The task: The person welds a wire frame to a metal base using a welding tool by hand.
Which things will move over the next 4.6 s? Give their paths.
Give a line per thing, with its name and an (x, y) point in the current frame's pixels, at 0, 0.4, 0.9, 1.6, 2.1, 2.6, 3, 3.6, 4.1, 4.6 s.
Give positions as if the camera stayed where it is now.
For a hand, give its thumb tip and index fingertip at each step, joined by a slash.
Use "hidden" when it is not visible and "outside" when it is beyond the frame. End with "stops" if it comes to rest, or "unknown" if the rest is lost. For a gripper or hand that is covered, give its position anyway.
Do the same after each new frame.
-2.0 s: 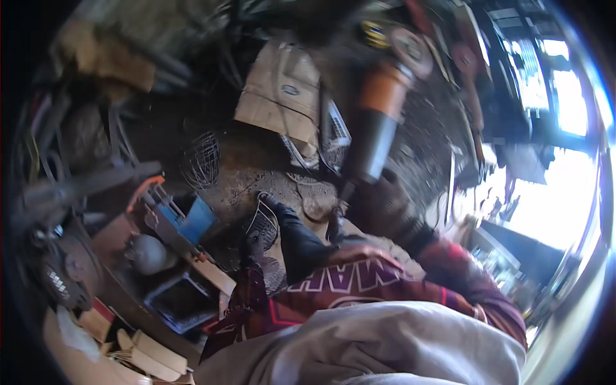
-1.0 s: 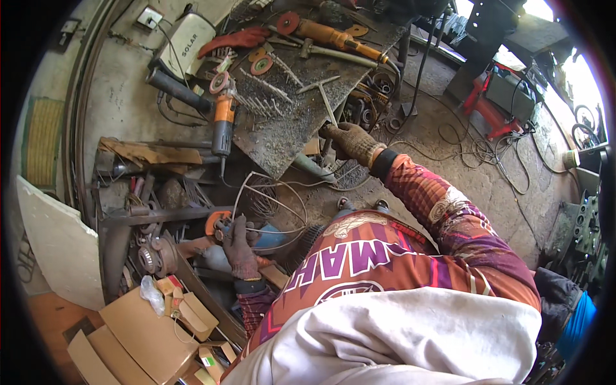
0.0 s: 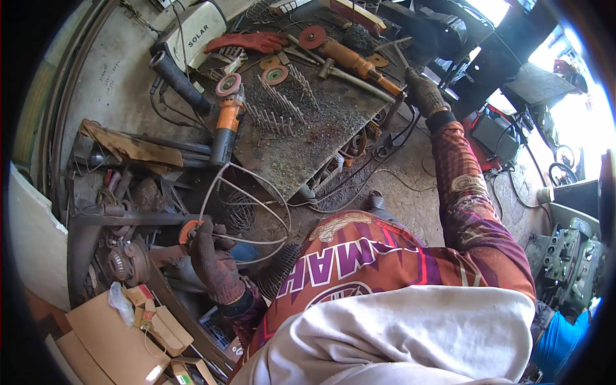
curved wire frame: (246, 212) (291, 172) (338, 133) (318, 150) (309, 149) (308, 144) (308, 144) (307, 142) (307, 139) (305, 145)
left hand: (203, 231)/(206, 221) (253, 188)/(248, 180) (308, 117)/(309, 115) (332, 174)/(298, 160) (337, 180)/(303, 158) (333, 178)/(285, 170) (338, 182)/(300, 158) (336, 183)/(296, 161) (331, 183)/(291, 163) (332, 185)/(291, 168)
right hand: (406, 81)/(407, 78) (408, 76)/(416, 77) (369, 157)/(360, 128) (353, 165)/(342, 159) (345, 160)/(340, 163) (344, 157)/(345, 164) (343, 157)/(344, 164) (396, 107)/(390, 105) (454, 67)/(458, 75) (452, 53)/(457, 55)

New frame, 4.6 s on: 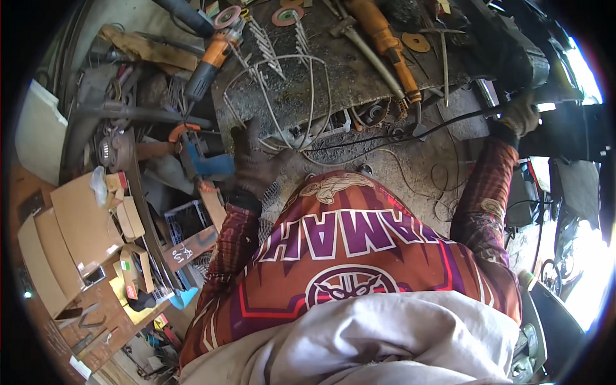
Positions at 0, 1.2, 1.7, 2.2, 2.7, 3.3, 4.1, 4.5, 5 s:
curved wire frame: (279, 101) (266, 109) (272, 103) (280, 102) (280, 100) (278, 105) stops
welding electrode holder with rod: (515, 104) (539, 154) (455, 131) (443, 163) (436, 187) (439, 188) (439, 192) (442, 193) (445, 193)
left hand: (289, 153)/(253, 120) (299, 143)/(270, 123) (285, 133)/(270, 119) (279, 138)/(266, 122) (277, 136)/(261, 117) (276, 135)/(260, 117) (276, 135)/(260, 117) (276, 139)/(266, 125) (288, 132)/(265, 125)
right hand: (519, 87)/(524, 93) (513, 159)/(527, 145) (436, 158)/(451, 139) (421, 175)/(429, 161) (418, 200)/(424, 189) (421, 202)/(428, 183) (423, 206)/(429, 188) (423, 209)/(430, 192) (426, 206)/(433, 192)

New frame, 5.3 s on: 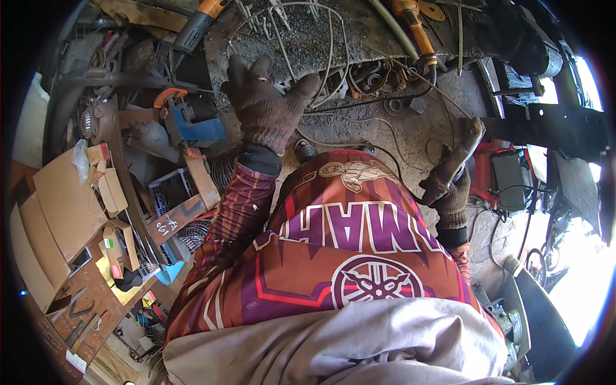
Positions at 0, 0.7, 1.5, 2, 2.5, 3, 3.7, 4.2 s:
left hand: (313, 80)/(268, 62) (302, 59)/(259, 44) (307, 66)/(261, 50) (302, 65)/(266, 53) (301, 75)/(269, 60) (299, 67)/(261, 53) stops
right hand: (435, 172)/(442, 154) (436, 173)/(442, 159) (435, 172)/(440, 160) (429, 172)/(434, 161) (428, 171)/(432, 162) (427, 171)/(432, 163) (431, 170)/(435, 155) (427, 171)/(431, 158)

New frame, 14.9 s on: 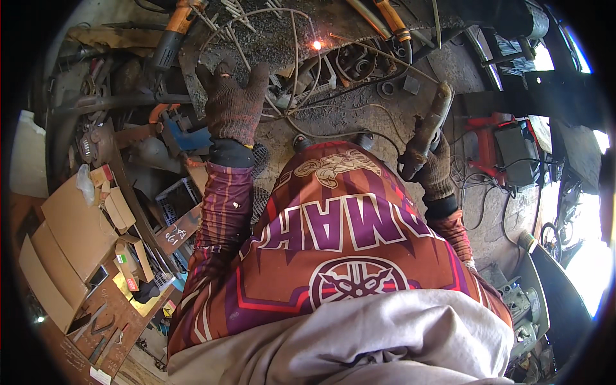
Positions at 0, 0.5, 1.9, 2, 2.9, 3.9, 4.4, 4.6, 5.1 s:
curved wire frame: (261, 59) (277, 66) stops
welding electrode holder with rod: (429, 129) (432, 129) (367, 249) (362, 240) (302, 217) (374, 236) (428, 181) (436, 167) (556, 149)
left hand: (268, 69)/(228, 58) (231, 65)/(207, 61) (227, 34)/(230, 22) (227, 33)/(229, 19) (225, 58)/(234, 46) (244, 36)/(243, 16) (228, 27)/(222, 21) (224, 26)/(222, 20) (225, 27)/(230, 19)
right hand: (410, 145)/(416, 123) (415, 141)/(420, 131) (346, 245)/(363, 228) (341, 242)/(359, 224) (296, 224)/(315, 207) (360, 233)/(377, 228) (408, 187)/(423, 173) (417, 176)/(429, 162) (559, 160)/(562, 151)

